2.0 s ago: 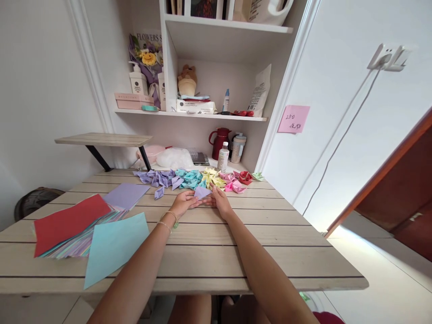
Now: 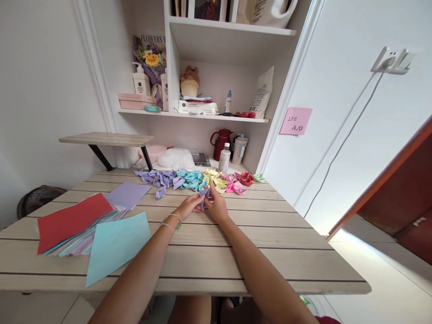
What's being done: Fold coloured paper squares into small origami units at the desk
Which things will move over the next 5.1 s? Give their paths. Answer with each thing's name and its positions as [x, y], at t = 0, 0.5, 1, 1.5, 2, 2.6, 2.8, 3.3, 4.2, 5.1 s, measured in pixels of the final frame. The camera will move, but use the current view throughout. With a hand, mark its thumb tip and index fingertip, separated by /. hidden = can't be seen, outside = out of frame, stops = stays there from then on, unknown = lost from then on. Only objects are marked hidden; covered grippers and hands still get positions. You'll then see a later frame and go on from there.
left hand: [205, 198]/[207, 199] [202, 198]/[203, 202] [201, 193]/[203, 190] [203, 198]/[203, 192] stops
right hand: [205, 200]/[207, 180] [205, 200]/[199, 190] [209, 193]/[205, 189] [205, 197]/[204, 190] [208, 199]/[205, 192] [208, 195]/[208, 196] [210, 193]/[209, 196] [210, 192]/[208, 192] [209, 192]/[209, 197] [209, 193]/[206, 195]

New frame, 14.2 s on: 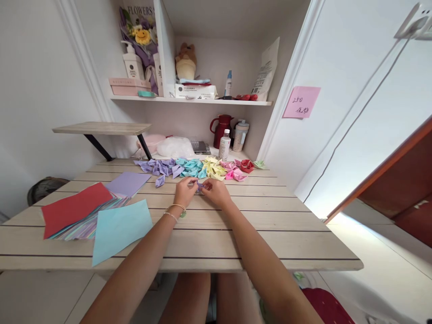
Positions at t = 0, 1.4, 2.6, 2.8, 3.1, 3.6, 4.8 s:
lavender folded origami paper: [200, 187] [200, 181] [202, 182] [202, 183] [204, 182] [202, 184] [193, 180]
left hand: [196, 184]/[199, 181] [200, 187]/[203, 177] [201, 191]/[204, 176] [199, 192]/[204, 175] [200, 193]/[205, 177] [204, 187]/[202, 182] [189, 177]/[191, 179]

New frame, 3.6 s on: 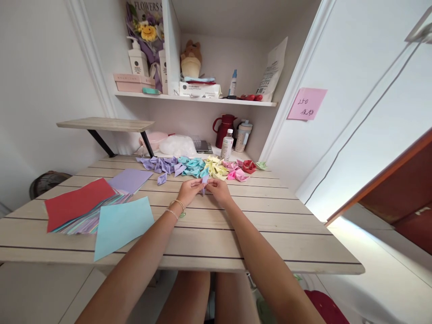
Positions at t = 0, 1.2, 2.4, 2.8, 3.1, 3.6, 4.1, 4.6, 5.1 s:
lavender folded origami paper: [205, 183] [195, 179] hidden hidden hidden hidden hidden hidden hidden
light blue paper square: [124, 225] [124, 225] [124, 225] [122, 228] [123, 225] [198, 162] [206, 179] [205, 174] [198, 175]
left hand: [206, 186]/[205, 180] [191, 176]/[194, 178] [201, 183]/[201, 184] unknown
right hand: [204, 185]/[204, 184] [201, 184]/[201, 185] [140, 190]/[131, 190] [133, 211]/[135, 199] [137, 212]/[135, 204] [212, 170]/[213, 173] [218, 187]/[216, 181] [219, 178]/[219, 175] [211, 191]/[206, 180]

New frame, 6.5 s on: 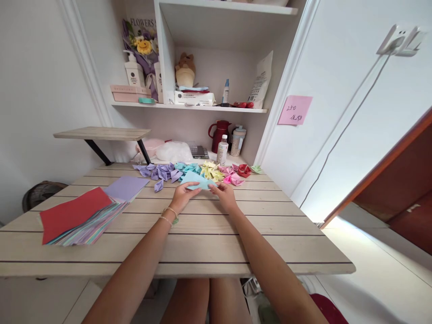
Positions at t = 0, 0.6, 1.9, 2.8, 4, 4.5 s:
light blue paper square: [198, 182] [203, 181] [201, 183] [205, 189] [205, 193] [200, 199]
right hand: [210, 187]/[211, 189] [206, 192]/[208, 191] [210, 187]/[207, 186] [209, 186]/[208, 191] [208, 193]/[205, 190] [207, 197]/[206, 195]

